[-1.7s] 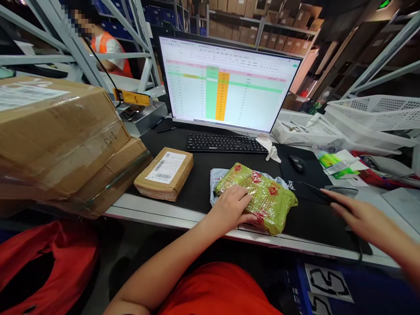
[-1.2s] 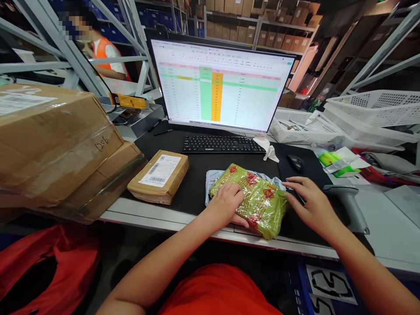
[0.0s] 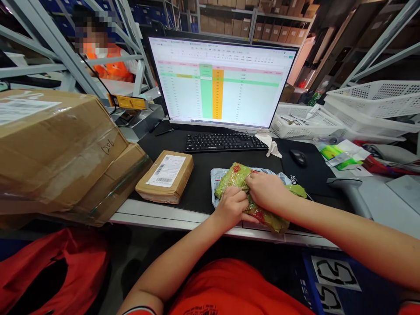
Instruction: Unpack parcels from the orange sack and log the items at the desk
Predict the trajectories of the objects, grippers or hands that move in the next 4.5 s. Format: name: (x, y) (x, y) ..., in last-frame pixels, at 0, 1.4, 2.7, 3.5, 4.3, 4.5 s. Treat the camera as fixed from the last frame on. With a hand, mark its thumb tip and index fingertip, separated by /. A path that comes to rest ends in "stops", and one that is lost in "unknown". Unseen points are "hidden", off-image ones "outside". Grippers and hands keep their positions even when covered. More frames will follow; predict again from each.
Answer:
green plastic wrapping bag: (256, 199) (261, 197) (276, 213) (265, 178) (273, 206) (272, 216)
white printed sachets: hidden (258, 181) (331, 163) (316, 194) stops
clear bubble wrap: hidden hidden (282, 209) (291, 209) (300, 239) (297, 244)
left hand: (261, 225)/(242, 211) (239, 229)/(230, 237) (261, 262)/(251, 211) (273, 237)/(271, 221) (291, 286)/(284, 268) (292, 301)/(284, 281)
right hand: (253, 183)/(252, 185) (280, 165)/(287, 171) (332, 165)/(323, 170) unknown

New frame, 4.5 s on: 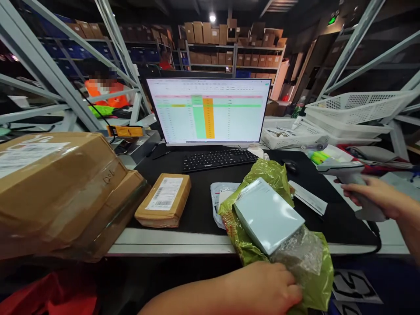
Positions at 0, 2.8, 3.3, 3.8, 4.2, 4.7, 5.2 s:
green plastic wrapping bag: (272, 227) (252, 205) (252, 217) (253, 206) (241, 209) (231, 239) (231, 239)
light blue box: (268, 214) hidden hidden (303, 179) (285, 189) (258, 204) (249, 191)
clear bubble wrap: (301, 254) hidden hidden (291, 239) stops
left hand: outside/(293, 297) (242, 225)/(235, 192) (236, 219)/(235, 195) (235, 218)/(232, 207) (217, 215)/(210, 215) (229, 206)/(221, 194) (231, 186)/(227, 186)

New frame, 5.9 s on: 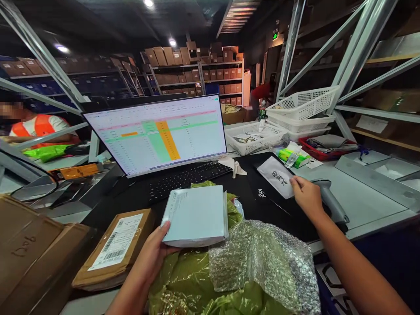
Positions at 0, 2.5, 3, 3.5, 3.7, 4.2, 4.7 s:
light blue box: (196, 216) (216, 221) (214, 224) (210, 225) (205, 219) stops
white printed sachets: (278, 177) (211, 228) (210, 228) (208, 229) (204, 228) stops
left hand: (170, 223)/(175, 219) (181, 249)/(177, 224) (179, 254)/(175, 226) (176, 239)/(173, 218) (164, 209)/(163, 199) (171, 198)/(167, 181) (169, 201)/(165, 186)

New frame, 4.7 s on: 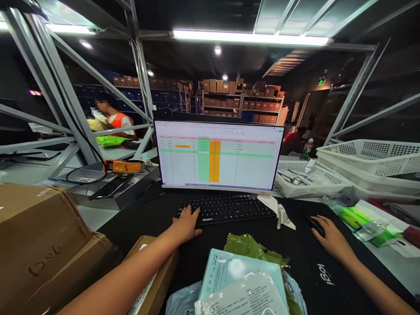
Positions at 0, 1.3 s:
right hand: (314, 226)/(312, 217) (257, 217)/(255, 214)

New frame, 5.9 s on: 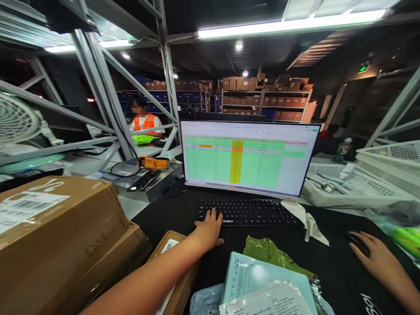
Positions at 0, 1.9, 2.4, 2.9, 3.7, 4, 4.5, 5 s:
left hand: (221, 244)/(222, 214) (226, 247)/(220, 211) (226, 243)/(215, 208) (226, 253)/(220, 224) (221, 238)/(219, 218) stops

